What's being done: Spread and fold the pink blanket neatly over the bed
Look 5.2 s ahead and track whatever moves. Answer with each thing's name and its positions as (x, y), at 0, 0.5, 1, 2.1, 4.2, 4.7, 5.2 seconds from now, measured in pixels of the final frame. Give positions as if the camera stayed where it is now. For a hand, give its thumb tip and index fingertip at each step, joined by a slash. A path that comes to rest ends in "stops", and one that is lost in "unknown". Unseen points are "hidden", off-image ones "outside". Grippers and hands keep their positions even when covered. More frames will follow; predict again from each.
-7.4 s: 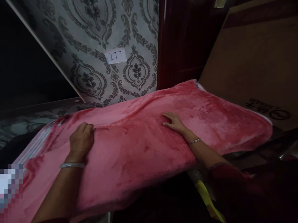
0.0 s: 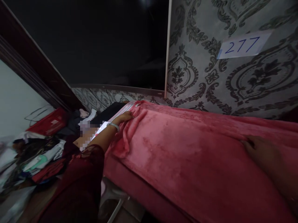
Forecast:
pink fleece blanket: (219, 158) (217, 163) (224, 176) (233, 187) (215, 172) (215, 174) (223, 188)
left hand: (135, 118)/(132, 116) (130, 126)/(125, 126) (121, 141)/(120, 139) (111, 149)/(106, 150) (101, 155)/(101, 158) (105, 159)/(101, 158) (100, 157)/(97, 157)
right hand: (241, 140)/(240, 139) (242, 140)/(242, 139) (225, 167)/(216, 159) (209, 222)/(192, 205) unknown

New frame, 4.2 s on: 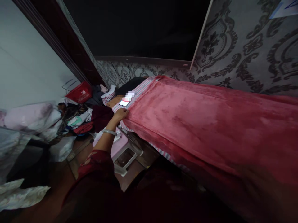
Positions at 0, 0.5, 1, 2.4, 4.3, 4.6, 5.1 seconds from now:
pink fleece blanket: (221, 130) (221, 130) (227, 132) (237, 137) (244, 139) (241, 138) (251, 139)

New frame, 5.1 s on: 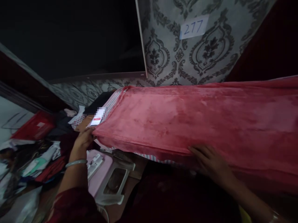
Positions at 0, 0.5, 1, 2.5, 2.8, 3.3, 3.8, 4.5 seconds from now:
pink fleece blanket: (198, 121) (187, 120) (179, 116) (148, 117) (149, 117) (159, 118) (184, 120) (178, 114)
left hand: (98, 127)/(94, 128) (99, 132)/(97, 133) (102, 123)/(102, 127) (99, 128)/(99, 128) (98, 130)/(97, 131) (95, 128)/(94, 131) (93, 128)/(88, 127) (191, 110)/(192, 103)
right hand: (199, 156)/(187, 147) (199, 160)/(189, 152) (163, 123)/(162, 126) (127, 97)/(130, 98) (127, 97)/(128, 96) (146, 98)/(144, 94) (190, 109)/(190, 101) outside

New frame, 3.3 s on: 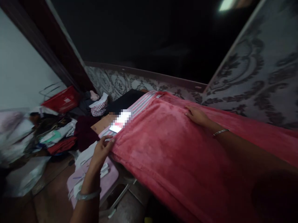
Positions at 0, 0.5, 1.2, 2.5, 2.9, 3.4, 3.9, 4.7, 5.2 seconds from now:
pink fleece blanket: (210, 161) (285, 209) (260, 179) (283, 180) outside (262, 183) (260, 179) (295, 204) (233, 170)
left hand: (117, 139)/(113, 139) (114, 138)/(108, 132) (294, 186)/(292, 168) outside outside outside outside (283, 133)/(279, 133) (282, 139)/(277, 137)
right hand: (186, 114)/(183, 108) (274, 169)/(274, 153) unknown

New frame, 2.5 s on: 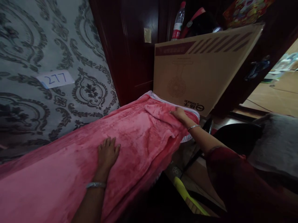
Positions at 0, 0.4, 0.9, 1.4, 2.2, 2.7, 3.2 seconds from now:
pink fleece blanket: (107, 155) (85, 173) (91, 176) (91, 173) (98, 172) (99, 174) (97, 175)
left hand: (117, 145)/(115, 139) (102, 142)/(109, 138) (123, 152)/(121, 140) (108, 148)/(107, 141) (90, 136)/(88, 138) (93, 138)/(93, 138) (95, 143)/(94, 141)
right hand: (169, 112)/(170, 109) (131, 155)/(120, 149) (130, 166)/(122, 152) (165, 130)/(162, 133) (133, 158)/(128, 158) (138, 144)/(133, 147) (140, 171)/(127, 173)

